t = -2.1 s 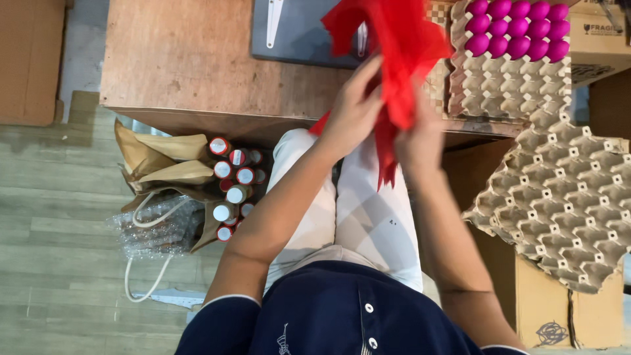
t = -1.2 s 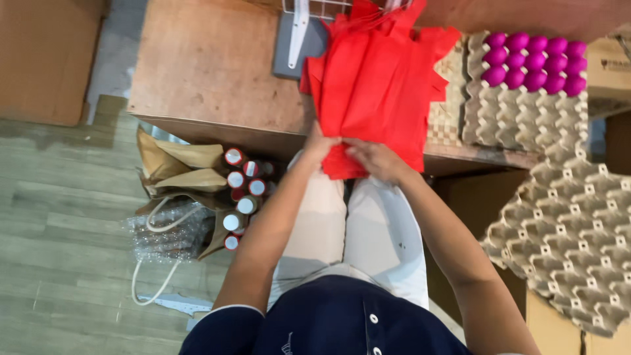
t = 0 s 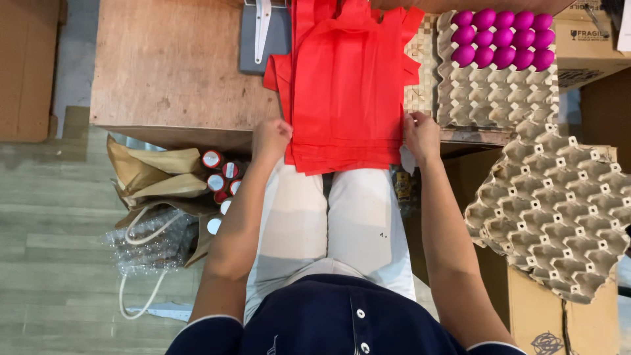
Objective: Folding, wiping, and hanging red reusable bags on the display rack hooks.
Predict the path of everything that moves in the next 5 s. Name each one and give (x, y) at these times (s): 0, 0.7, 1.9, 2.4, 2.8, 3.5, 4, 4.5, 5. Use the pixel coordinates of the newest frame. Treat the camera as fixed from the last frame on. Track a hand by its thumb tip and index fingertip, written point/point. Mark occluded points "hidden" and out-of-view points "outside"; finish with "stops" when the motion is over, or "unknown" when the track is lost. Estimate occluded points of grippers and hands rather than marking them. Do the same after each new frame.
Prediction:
stack of red reusable bags: (345, 89) (345, 89) (361, 42) (340, 72) stops
small crumpled white wiping cloth: (407, 158) (399, 164) (437, 152) (393, 138) (313, 111) (211, 111) (214, 94) (165, 80) (165, 76)
left hand: (297, 130)/(299, 131) (321, 117)/(281, 111) (312, 72)/(300, 40) (326, 102)/(318, 89) (308, 102)/(304, 91) (218, 109)/(204, 100) (215, 86)/(211, 80) (219, 89)/(202, 71) (210, 78)/(191, 66)
right hand: (404, 112)/(404, 114) (372, 120)/(389, 128) (410, 83)/(415, 71) (410, 92)/(402, 99) (346, 80)/(339, 77) (336, 115)/(336, 107) (338, 114)/(341, 109) (341, 114)/(346, 109) (342, 112)/(347, 108)

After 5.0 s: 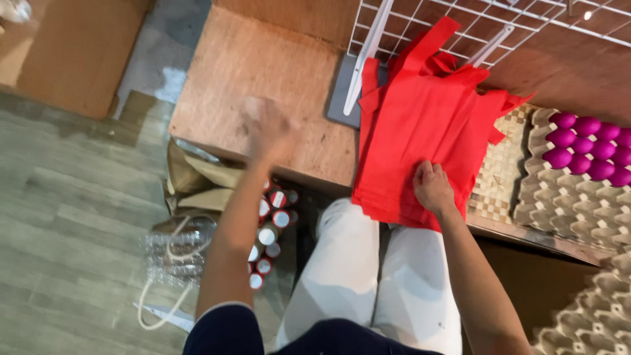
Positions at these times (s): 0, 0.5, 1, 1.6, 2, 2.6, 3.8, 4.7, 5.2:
small crumpled white wiping cloth: (253, 110) (299, 65) (299, 68) (249, 11) (266, 78) (308, 127) (340, 167) (365, 57) (356, 101)
left hand: (297, 123)/(279, 104) (321, 85)/(312, 55) (303, 81)/(307, 65) outside (273, 97)/(277, 99) (307, 132)/(307, 125) (337, 168)/(338, 167) (367, 64)/(364, 58) (358, 101)/(358, 96)

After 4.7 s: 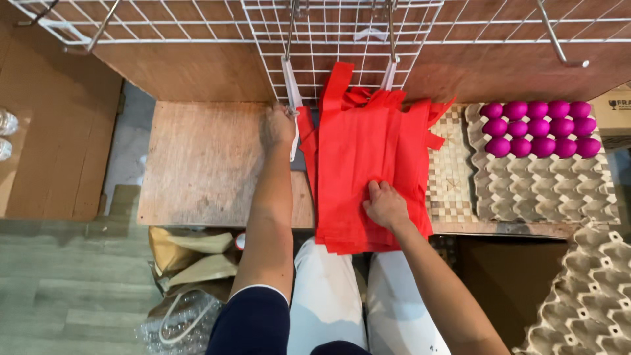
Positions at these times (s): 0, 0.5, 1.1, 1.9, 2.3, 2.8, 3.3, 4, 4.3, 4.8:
small crumpled white wiping cloth: (288, 111) (288, 153) (292, 68) (297, 107) (293, 130) (215, 45) outside outside (176, 49) hidden
left hand: (291, 116)/(288, 112) (288, 152)/(288, 147) (292, 62)/(290, 59) (301, 108)/(303, 101) (296, 136)/(301, 132) (207, 48)/(207, 55) outside outside (160, 45)/(160, 44) (372, 232)/(372, 226)
right hand: (366, 209)/(373, 198) (364, 206)/(371, 194) (363, 202)/(373, 189) (361, 203)/(368, 189) (359, 204)/(367, 188) (362, 204)/(371, 192) (363, 203)/(373, 191) (364, 201)/(373, 192) (361, 200)/(372, 190) (372, 223)/(359, 213)

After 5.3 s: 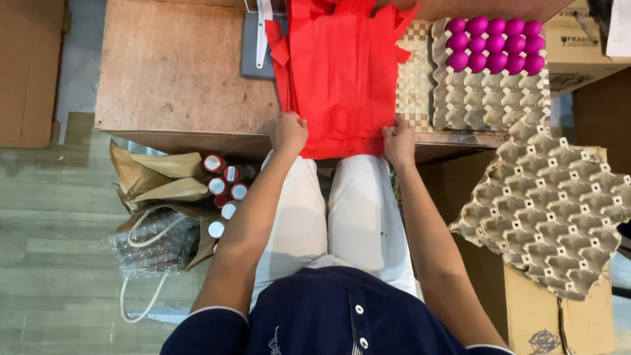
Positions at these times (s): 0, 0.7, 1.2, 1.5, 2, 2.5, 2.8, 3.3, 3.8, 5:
stack of red reusable bags: (342, 79) (340, 81) (334, 108) (354, 22) (330, 96) (317, 121) (318, 124) (318, 119) (316, 114) (316, 110)
small crumpled white wiping cloth: hidden hidden hidden (465, 23) (432, 61) (406, 90) (393, 104) (394, 86) stops
left hand: (310, 122)/(305, 124) (329, 103)/(307, 101) (323, 119)/(327, 112) (301, 31)/outside (304, 94)/(295, 73) (267, 150)/(251, 139) (261, 156)/(268, 152) (266, 160)/(268, 153) (270, 177)/(265, 169) (277, 174)/(263, 155)
right hand: (379, 127)/(385, 120) (363, 111)/(380, 107) (390, 147)/(397, 138) (434, 48)/(427, 46) (358, 109)/(371, 104) (391, 150)/(398, 152) (372, 121)/(388, 90) (282, 190)/(281, 148) (312, 144)/(312, 115) (324, 151)/(310, 114)

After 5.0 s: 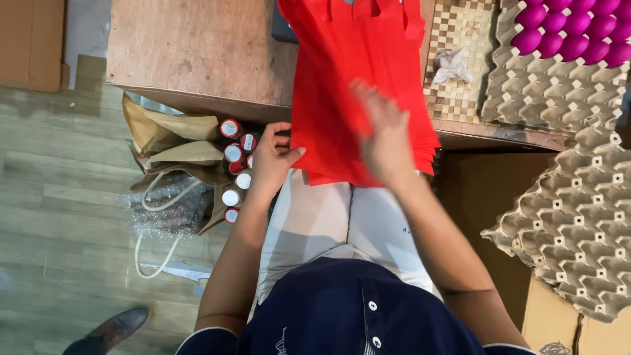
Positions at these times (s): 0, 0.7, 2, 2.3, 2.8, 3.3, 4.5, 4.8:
stack of red reusable bags: (360, 89) (413, 68) (353, 99) (355, 106) (379, 25) (408, 11) (362, 82) (359, 86)
small crumpled white wiping cloth: (454, 65) (454, 65) (454, 65) (454, 65) hidden hidden (458, 66) (451, 80)
left hand: (305, 156)/(292, 132) (316, 157)/(315, 142) (333, 89)/(314, 81) (341, 106)/(326, 85) (341, 74)/(320, 50) (315, 35)/(322, 33) (321, 119)/(293, 93) (328, 117)/(304, 110)
right hand: (362, 137)/(353, 94) (471, 35)/outside (394, 97)/(409, 100) (384, 100)/(395, 103) (425, 75)/(446, 49) (448, 55)/(472, 33) (444, 81)/(452, 55) (444, 82)/(440, 81)

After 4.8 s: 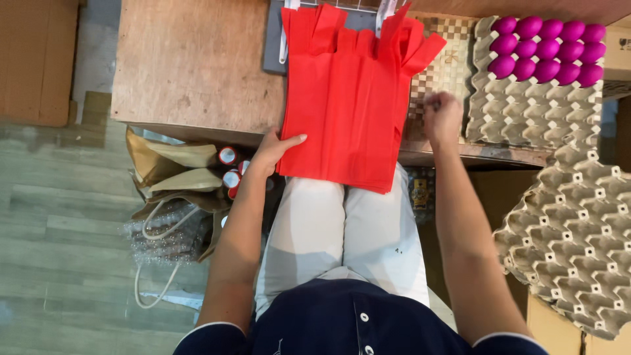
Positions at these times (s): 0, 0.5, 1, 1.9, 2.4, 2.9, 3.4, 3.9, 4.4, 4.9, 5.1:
stack of red reusable bags: (345, 110) (350, 126) (346, 129) (340, 132) stops
small crumpled white wiping cloth: (432, 102) (425, 138) (422, 91) (400, 94) (386, 96) (379, 126) stops
left hand: (317, 141)/(295, 134) (320, 163)/(305, 136) (313, 165)/(298, 134) (337, 175)/(314, 135) (347, 194)/(327, 145) (341, 181)/(326, 147) stops
right hand: (425, 104)/(421, 103) (402, 140)/(410, 137) (412, 80)/(426, 94) (404, 122)/(392, 116) (402, 104)/(386, 106) (376, 147)/(371, 136) stops

